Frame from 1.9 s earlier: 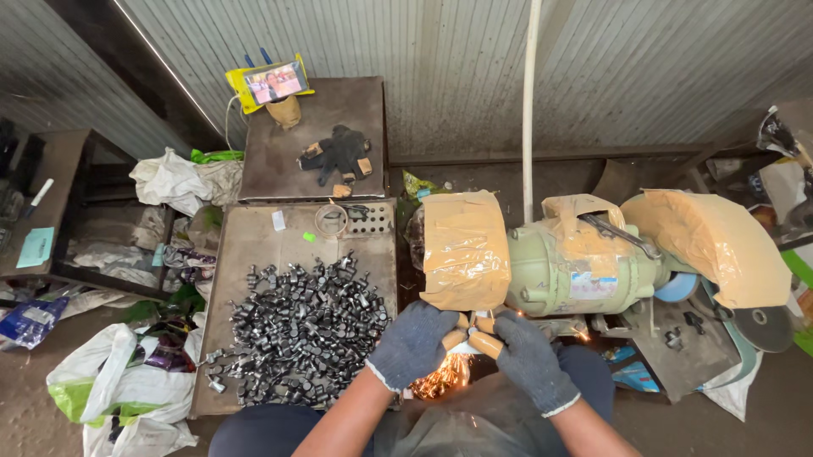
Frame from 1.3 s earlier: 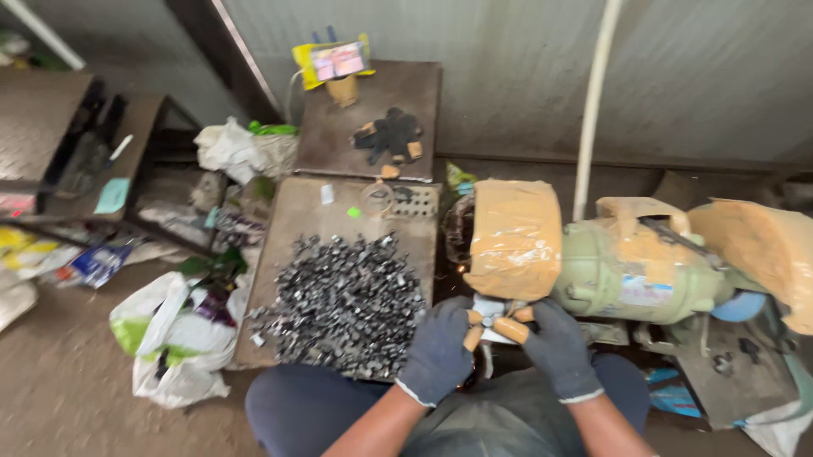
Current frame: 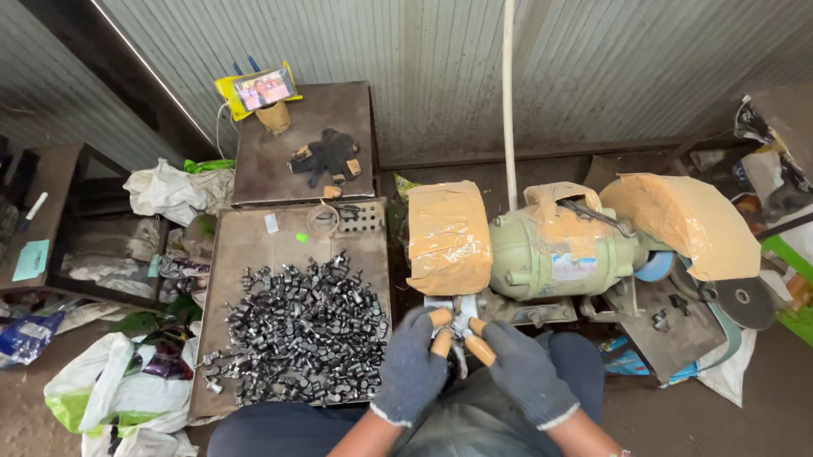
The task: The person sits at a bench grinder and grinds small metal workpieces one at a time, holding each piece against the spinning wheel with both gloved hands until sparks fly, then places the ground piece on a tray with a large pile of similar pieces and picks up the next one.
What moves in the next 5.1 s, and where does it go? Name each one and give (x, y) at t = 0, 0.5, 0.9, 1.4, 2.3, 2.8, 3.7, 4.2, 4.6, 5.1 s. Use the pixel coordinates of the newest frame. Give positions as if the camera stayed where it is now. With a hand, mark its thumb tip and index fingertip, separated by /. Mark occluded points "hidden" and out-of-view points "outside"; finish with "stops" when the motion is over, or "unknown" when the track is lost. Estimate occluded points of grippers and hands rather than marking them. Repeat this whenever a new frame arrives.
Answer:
small metal workpiece: (459, 330) (458, 314) (447, 318) (442, 374) hidden hidden hidden hidden hidden hidden
small metal workpiece: hidden hidden hidden hidden hidden hidden hidden (430, 376) (451, 316) (450, 318)
left hand: (449, 335)/(444, 317) (446, 322)/(446, 310) (437, 327)/(435, 310) (422, 383)/(418, 367) (440, 336)/(434, 316) (436, 330)/(437, 317) (363, 371)/(361, 356) (405, 383)/(410, 372) (448, 326)/(441, 304) (438, 329)/(434, 316)
right hand: (474, 344)/(474, 325) (467, 328)/(467, 314) (456, 327)/(463, 309) (466, 384)/(479, 366) (466, 337)/(469, 321) (459, 331)/(460, 313) (482, 392)/(490, 374) (451, 399)/(446, 349) (460, 333)/(462, 315) (456, 328)/(456, 309)

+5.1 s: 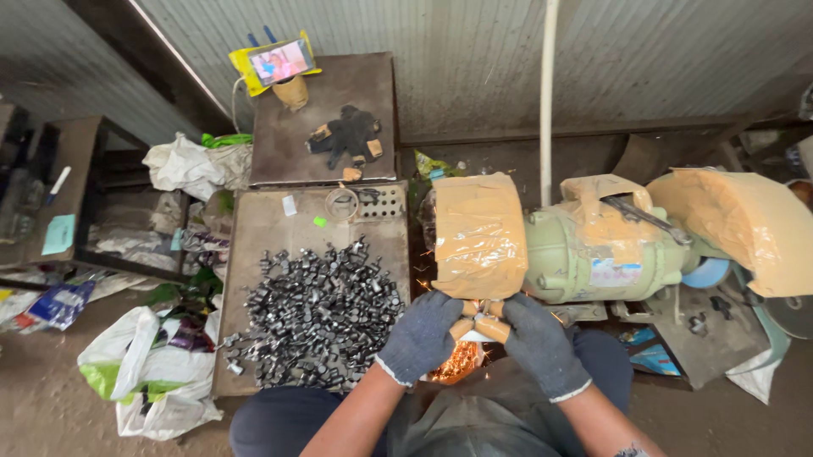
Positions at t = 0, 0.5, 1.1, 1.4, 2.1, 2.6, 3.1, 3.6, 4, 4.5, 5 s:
small metal workpiece: (479, 315) (468, 348) hidden hidden hidden hidden hidden hidden hidden hidden hidden
small metal workpiece: hidden hidden hidden hidden (486, 317) (478, 314) (469, 350) hidden hidden hidden hidden
small metal workpiece: hidden hidden hidden hidden hidden hidden hidden hidden (454, 353) (484, 316) (475, 319)
left hand: (467, 326)/(463, 312) (458, 369)/(453, 352) (347, 367)/(342, 349) (348, 359)/(344, 345) (477, 328)/(469, 302) (465, 326)/(463, 310) (456, 374)/(450, 359) (359, 354)/(351, 334) (450, 363)/(444, 338) (478, 323)/(466, 306) (462, 327)/(458, 311)
right hand: (485, 326)/(486, 305) (485, 352)/(502, 338) (491, 396)/(500, 377) (472, 402)/(479, 380) (493, 334)/(498, 318) (484, 327)/(486, 308) (485, 359)/(500, 339) (496, 388)/(504, 367) (466, 383)/(464, 349) (490, 328)/(493, 311) (483, 328)/(492, 309)

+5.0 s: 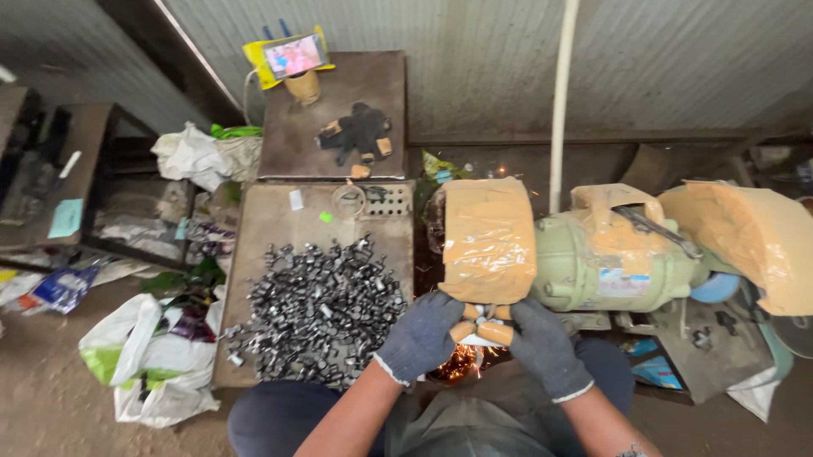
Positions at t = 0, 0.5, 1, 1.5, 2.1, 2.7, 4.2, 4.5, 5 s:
small metal workpiece: (480, 320) (473, 373) hidden hidden hidden hidden hidden hidden hidden
small metal workpiece: hidden hidden hidden (478, 356) (474, 356) (489, 322) (499, 428) (477, 394) hidden
left hand: (467, 328)/(463, 312) (460, 384)/(453, 365) (370, 344)/(373, 332) (464, 383)/(469, 367) (468, 369)/(469, 346) (481, 333)/(473, 312) (470, 444)/(477, 427) (452, 419)/(450, 396) (375, 346)/(366, 327)
right hand: (487, 330)/(497, 312) (499, 372)/(511, 352) (500, 389)/(508, 369) (485, 369)/(479, 346) (481, 384)/(485, 348) (501, 341)/(508, 324) (511, 448)/(515, 403) (503, 420)/(505, 387) (505, 405)/(507, 373)

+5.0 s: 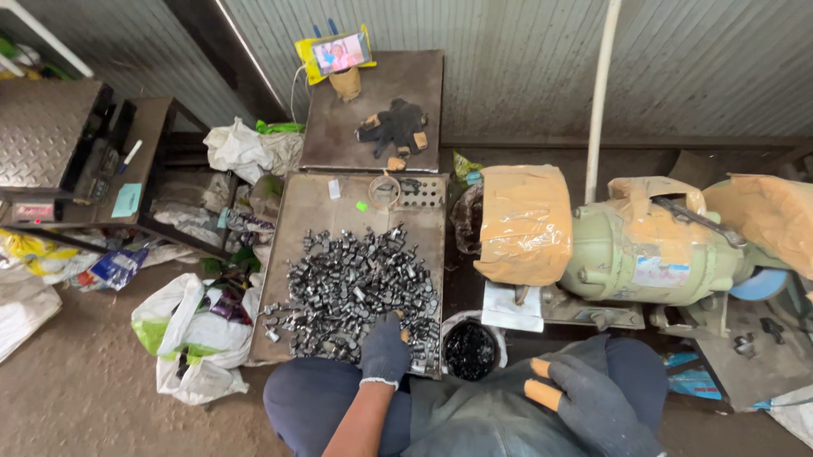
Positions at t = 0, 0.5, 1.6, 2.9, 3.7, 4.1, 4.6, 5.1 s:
small metal workpiece: hidden (472, 337) (510, 308) hidden hidden hidden hidden hidden
small metal workpiece: hidden hidden hidden hidden (477, 356) (516, 314) (521, 308) (514, 309)
left hand: (406, 332)/(398, 313) (474, 358)/(462, 326) (497, 315)/(495, 302) (435, 399)/(438, 386) (469, 369)/(463, 348) (504, 328)/(493, 299) (511, 315)/(511, 296) (502, 316)/(500, 301)
right hand: (535, 392)/(538, 363) (488, 379)/(488, 334) (520, 318)/(527, 305) (535, 406)/(541, 374) (494, 372)/(476, 353) (526, 331)/(540, 314) (525, 322)/(529, 304) (520, 322)/(525, 303)

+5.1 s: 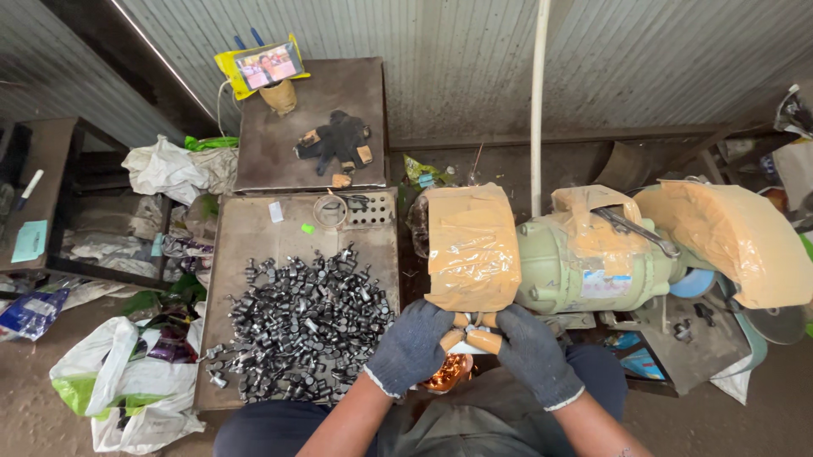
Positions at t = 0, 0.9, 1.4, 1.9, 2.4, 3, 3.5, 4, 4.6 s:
small metal workpiece: (469, 328) (490, 437) hidden hidden hidden hidden hidden hidden hidden
small metal workpiece: hidden hidden hidden hidden hidden (473, 335) (477, 328) (465, 332) (446, 382)
left hand: (457, 337)/(454, 321) (456, 456)/(467, 440) (399, 435)/(396, 420) (364, 373)/(360, 349) (370, 375)/(369, 357) (460, 348)/(455, 322) (464, 335)/(466, 311) (452, 341)/(451, 324) (428, 386)/(426, 370)
right hand: (475, 340)/(479, 319) (499, 453)/(500, 407) (495, 421)/(496, 386) (485, 409)/(489, 373) (458, 420)/(452, 378) (484, 350)/(490, 330) (482, 341)/(478, 318) (471, 344)/(478, 325) (491, 398)/(498, 377)

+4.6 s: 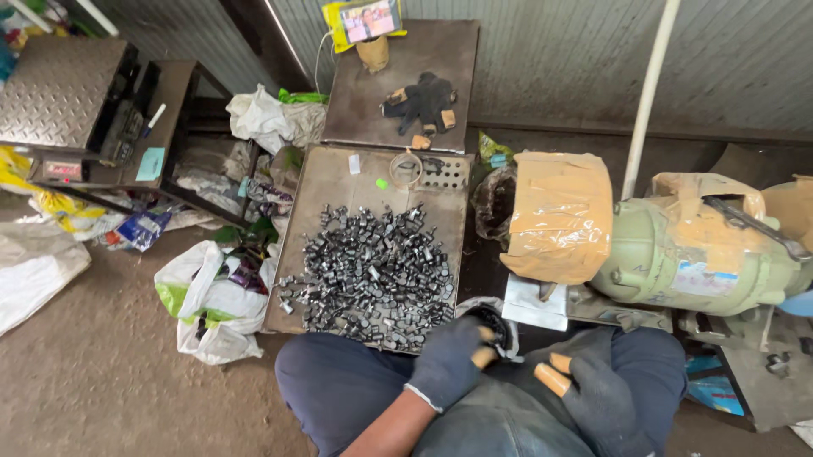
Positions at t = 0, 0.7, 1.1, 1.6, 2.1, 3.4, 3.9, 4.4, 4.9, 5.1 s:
small metal workpiece: hidden hidden hidden hidden hidden (541, 314) (540, 319) (544, 306) (533, 304) (521, 302)
left hand: (482, 351)/(482, 336) (406, 328)/(414, 315) (515, 314)/(508, 290) (528, 310)/(521, 295) (516, 309)/(509, 292) (530, 317)/(534, 299) (532, 321)/(538, 314) (532, 311)/(539, 279) (518, 310)/(515, 296) (510, 314)/(507, 299)
right hand: (546, 376)/(557, 359) (519, 372)/(528, 351) (545, 334)/(548, 314) (544, 317)/(549, 296) (534, 307)/(548, 295) (558, 329)/(564, 316) (553, 334)/(557, 310) (547, 320)/(548, 295) (537, 317)/(549, 302) (533, 312)/(551, 300)

